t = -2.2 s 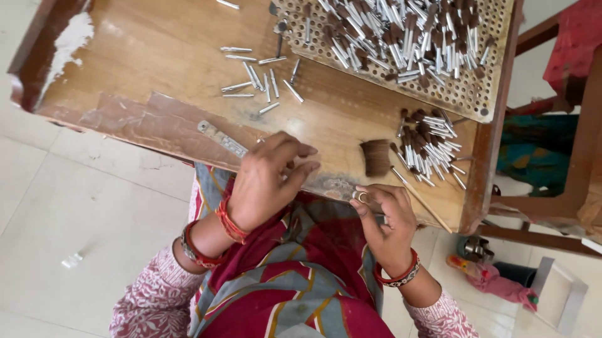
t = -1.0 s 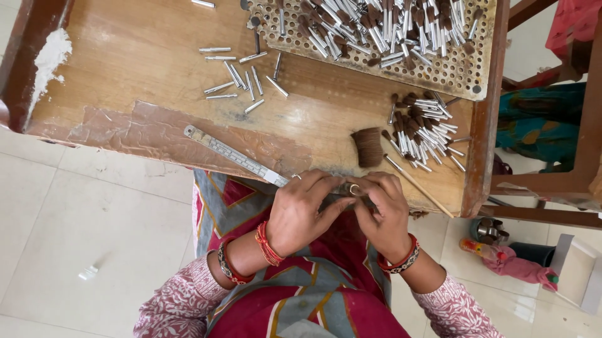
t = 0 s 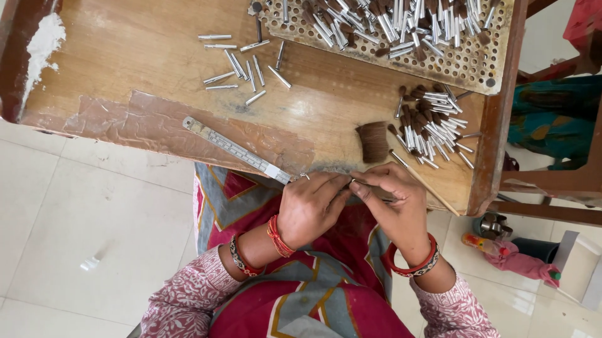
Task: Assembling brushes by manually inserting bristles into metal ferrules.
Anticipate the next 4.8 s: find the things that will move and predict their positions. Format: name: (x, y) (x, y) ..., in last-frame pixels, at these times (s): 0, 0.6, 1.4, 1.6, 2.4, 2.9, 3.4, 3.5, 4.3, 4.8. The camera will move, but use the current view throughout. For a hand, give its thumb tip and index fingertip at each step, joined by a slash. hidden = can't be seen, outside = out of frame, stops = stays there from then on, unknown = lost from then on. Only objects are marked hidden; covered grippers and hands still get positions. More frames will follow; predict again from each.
silver metal ferrule: (256, 98) (256, 98) (256, 98) (256, 98) (256, 98) (259, 92) (349, 211) (352, 214) (351, 215) (348, 206)
small tuft of brown bristles: (358, 185) (361, 198) (353, 203) (348, 206) (344, 212) (361, 203) (358, 211) (360, 216) (356, 218) (356, 210)
left hand: (347, 193)/(346, 179) (348, 206)/(353, 202) (337, 205)/(340, 206) (335, 209)/(338, 210) (338, 217)/(339, 218) (251, 94)/(251, 84) (341, 201)/(342, 196) (342, 203)/(345, 197) (341, 206)/(341, 203) (338, 200)/(336, 197)
right hand: (356, 188)/(355, 173) (374, 199)/(371, 191) (376, 211)/(373, 203) (350, 227)/(344, 211) (354, 220)/(349, 209) (368, 211)/(365, 199) (368, 217)/(369, 210) (370, 220)/(370, 212) (360, 216)/(362, 209) (358, 215)/(358, 198)

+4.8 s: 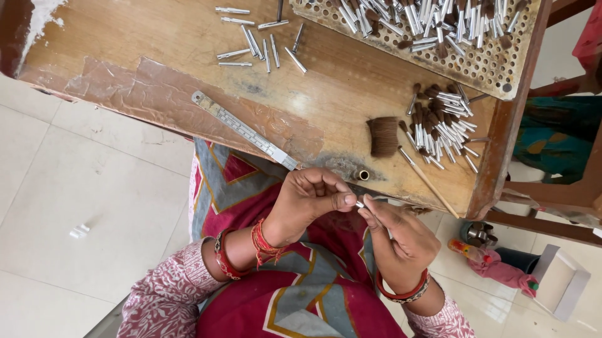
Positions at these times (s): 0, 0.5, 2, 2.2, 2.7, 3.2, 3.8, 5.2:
silver metal ferrule: (358, 204) (360, 210) (360, 207) (358, 208) (346, 177) (347, 166) (355, 173) (366, 211)
thin wooden stick with metal tip: (428, 182) (428, 182) (428, 182) (428, 182) (424, 177) (386, 214) (389, 220) (437, 185)
small tuft of brown bristles: (366, 208) (373, 219) (369, 212) (367, 205) (360, 188) hidden hidden hidden
left hand: (347, 197)/(346, 194) (350, 205)/(347, 199) (344, 202)/(343, 196) (346, 204)/(345, 198) (342, 182)/(340, 169) (340, 168)/(341, 157) (349, 180)/(346, 169) (359, 220)/(363, 212)
right hand: (367, 213)/(369, 197) (357, 221)/(379, 185) (354, 232)/(374, 202) (356, 221)/(366, 201) (421, 184)/(433, 168) (384, 212)/(381, 196) (384, 212)/(384, 195) (373, 210)/(376, 203)

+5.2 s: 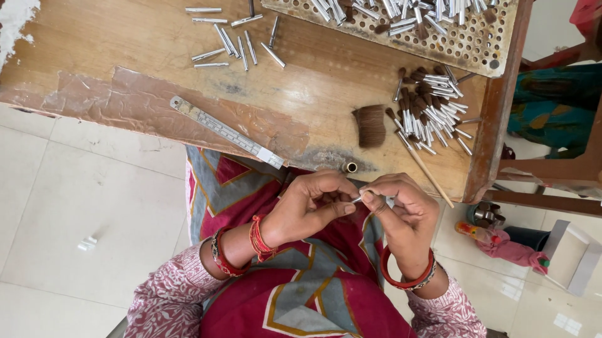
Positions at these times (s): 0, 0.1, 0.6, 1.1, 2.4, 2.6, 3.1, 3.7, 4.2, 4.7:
silver metal ferrule: (357, 199) (357, 199) (346, 192) (312, 178) (315, 184) (324, 185) (342, 193) (478, 148) hidden hidden
left hand: (352, 209)/(355, 200) (352, 209)/(355, 201) (333, 223)/(338, 210) (276, 178)/(272, 162) (307, 192)/(299, 178) (316, 189)/(320, 177) (339, 206)/(338, 199) (377, 132)/(374, 114) (375, 129)/(382, 115) (377, 150)/(396, 108)
right hand: (366, 198)/(368, 191) (367, 198)/(368, 191) (351, 202)/(350, 198) (318, 185)/(318, 174) (319, 194)/(327, 188) (329, 198)/(338, 191) (350, 191)/(349, 189) (463, 135)/(470, 131) (404, 175)/(387, 153) (387, 172)/(385, 158)

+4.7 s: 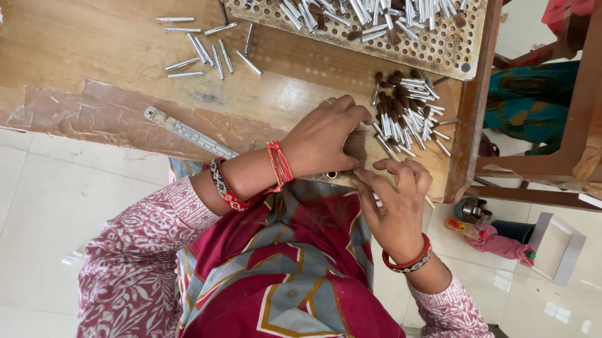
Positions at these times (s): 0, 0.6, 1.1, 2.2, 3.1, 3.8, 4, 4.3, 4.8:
small brass shaping cup: (331, 174) (331, 174) (331, 174) (331, 174) (335, 188) (333, 194) (334, 196) (339, 191) (340, 176)
silver metal ferrule: (248, 63) (248, 63) (248, 63) (248, 63) (248, 63) (248, 63) (248, 63) (248, 63) (248, 37)
small tuft of brown bristles: hidden (357, 179) (348, 177) (349, 219) (344, 189) hidden hidden hidden hidden
left hand: (353, 164)/(367, 122) (354, 167)/(360, 124) (337, 150)/(337, 104) (337, 216)/(335, 216) (325, 194)/(329, 180) (328, 199)/(329, 175) (328, 202)/(328, 168) (327, 197)/(332, 158) (258, 79)/(262, 69)
right hand: (363, 186)/(359, 172) (364, 185)/(361, 178) (358, 188)/(355, 172) (340, 227)/(348, 203) (354, 189)/(351, 184) (338, 209)/(346, 179) (337, 208)/(343, 179) (337, 199)/(341, 183) (337, 180)/(338, 168)

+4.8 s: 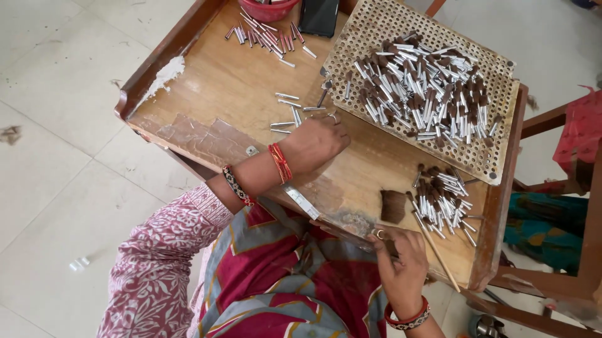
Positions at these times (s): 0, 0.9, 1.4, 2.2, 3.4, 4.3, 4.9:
silver metal ferrule: (336, 120) (324, 139) (318, 149) stops
small tuft of brown bristles: hidden hidden hidden hidden (373, 264) (364, 273) (361, 269)
left hand: (333, 148)/(338, 142) (311, 143)/(312, 138) (340, 203)/(343, 188) (372, 246)/(372, 233) (364, 259)/(373, 268) (357, 266)/(359, 268) (358, 274)/(358, 275)
right hand: (375, 239)/(378, 228) (374, 238)/(378, 232) (370, 244)/(375, 234) (380, 252)/(383, 238) (382, 267)/(382, 260) (362, 289)/(358, 270) (369, 281)/(367, 269)

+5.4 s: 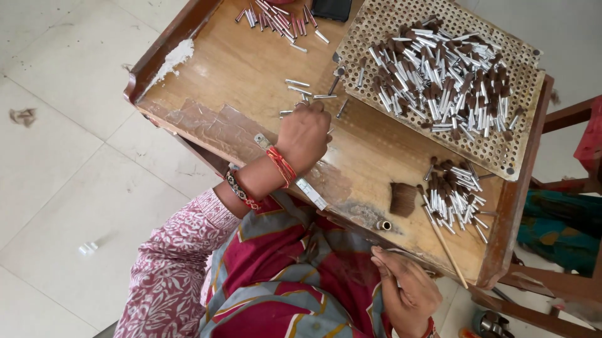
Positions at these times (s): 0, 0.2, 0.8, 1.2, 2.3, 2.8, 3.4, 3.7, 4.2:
silver metal ferrule: (335, 140) (337, 142) (378, 255) (377, 258) (374, 250) (367, 240) (380, 252) (381, 246) (376, 248)
small tuft of brown bristles: (375, 250) (377, 249) (384, 258) (381, 262) (380, 254) (383, 251) (391, 258) (390, 252) hidden
left hand: (328, 135)/(324, 127) (323, 146)/(329, 137) (369, 242)/(371, 240) (367, 245)/(369, 243) (365, 239)/(368, 238) (362, 239)/(363, 231) (368, 243)/(371, 240) stops
right hand: (381, 260)/(381, 247) (380, 257)/(381, 246) (390, 262)/(392, 256) (386, 262)/(389, 255) (382, 258)/(384, 241) (380, 263)/(392, 240) (388, 262)/(397, 246) (369, 269)/(392, 246) (380, 264)/(396, 242)

